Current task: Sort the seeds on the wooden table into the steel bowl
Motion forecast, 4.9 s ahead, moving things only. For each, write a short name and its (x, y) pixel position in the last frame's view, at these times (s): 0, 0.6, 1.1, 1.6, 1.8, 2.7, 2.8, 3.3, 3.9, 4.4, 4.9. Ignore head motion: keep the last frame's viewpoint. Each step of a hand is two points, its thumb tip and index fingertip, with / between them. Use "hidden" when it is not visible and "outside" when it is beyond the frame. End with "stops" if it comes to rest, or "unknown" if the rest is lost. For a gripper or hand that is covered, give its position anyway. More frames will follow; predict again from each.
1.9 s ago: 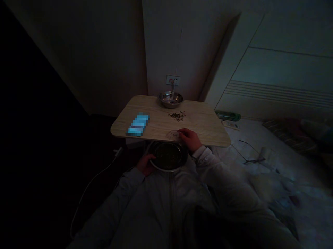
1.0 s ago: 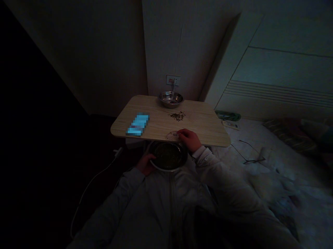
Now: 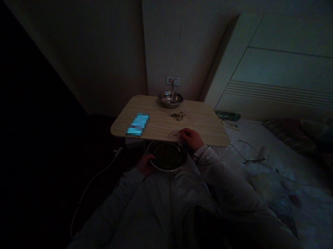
clear plastic scraper: (175, 135) (183, 131) (178, 133) (177, 133) (175, 134) (174, 135) (174, 135) (177, 135) (177, 135) (175, 136) (173, 137)
right hand: (181, 134)/(178, 134) (189, 131)/(186, 130) (183, 132)/(181, 131) (182, 134)/(179, 132) (181, 134)/(178, 133) (180, 136)/(177, 135) (180, 136)/(177, 135) (182, 134)/(180, 133) (183, 135)/(180, 134) (181, 136)/(178, 135) (179, 137)/(176, 136)

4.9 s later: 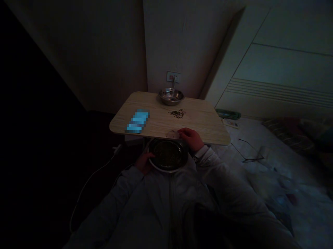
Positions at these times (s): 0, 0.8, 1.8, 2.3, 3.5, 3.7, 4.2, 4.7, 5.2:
clear plastic scraper: (173, 134) (180, 134) (179, 134) (179, 134) (181, 132) (183, 130) (179, 129) (178, 130) (178, 132)
right hand: (179, 134)/(176, 133) (187, 134)/(185, 133) (185, 134)/(183, 134) (186, 134)/(183, 134) (187, 132)/(185, 132) (189, 131)/(187, 131) (184, 129)/(182, 129) (183, 130)/(182, 130) (183, 132)/(182, 132)

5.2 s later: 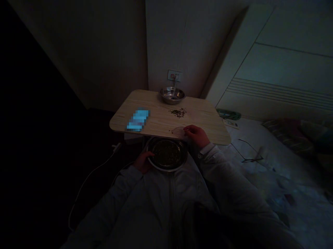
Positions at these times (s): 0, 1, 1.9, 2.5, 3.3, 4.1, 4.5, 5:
clear plastic scraper: (178, 131) (176, 132) (174, 133) (174, 133) (182, 129) (172, 129) stops
right hand: (184, 131)/(183, 131) (182, 133)/(180, 132) (181, 134)/(178, 133) (180, 134)/(177, 133) (188, 130)/(186, 130) (177, 129)/(174, 128) stops

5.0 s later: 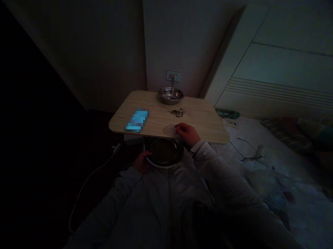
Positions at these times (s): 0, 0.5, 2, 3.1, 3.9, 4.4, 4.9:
clear plastic scraper: (170, 129) (168, 132) (180, 125) (187, 123) (188, 113) (183, 116) (174, 123)
right hand: (175, 130)/(172, 129) (174, 132)/(171, 131) (185, 125)/(185, 126) (191, 122)/(191, 123) (193, 114)/(190, 111) (187, 117)/(184, 115) (181, 125)/(176, 122)

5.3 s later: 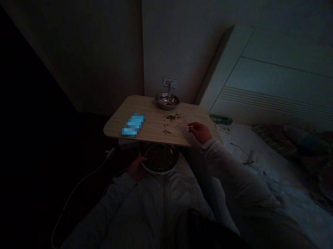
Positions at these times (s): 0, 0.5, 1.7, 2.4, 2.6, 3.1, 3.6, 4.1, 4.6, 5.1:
clear plastic scraper: (183, 128) (178, 136) (167, 130) (165, 132) (162, 131) (154, 132) (160, 138) (165, 129) (169, 129) (169, 132)
right hand: (189, 128)/(186, 127) (185, 135)/(182, 135) (174, 132)/(170, 129) (171, 133)/(168, 131) (169, 133)/(165, 130) (161, 132)/(157, 130) (168, 138)/(163, 137) (173, 130)/(169, 128) (175, 131)/(173, 129) (176, 132)/(173, 130)

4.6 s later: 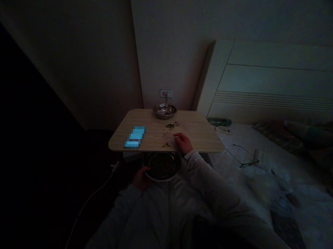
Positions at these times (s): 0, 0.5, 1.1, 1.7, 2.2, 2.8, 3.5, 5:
clear plastic scraper: (169, 138) (169, 140) (167, 142) (166, 143) stops
right hand: (175, 139)/(172, 137) (176, 140)/(173, 138) (174, 142)/(170, 140) stops

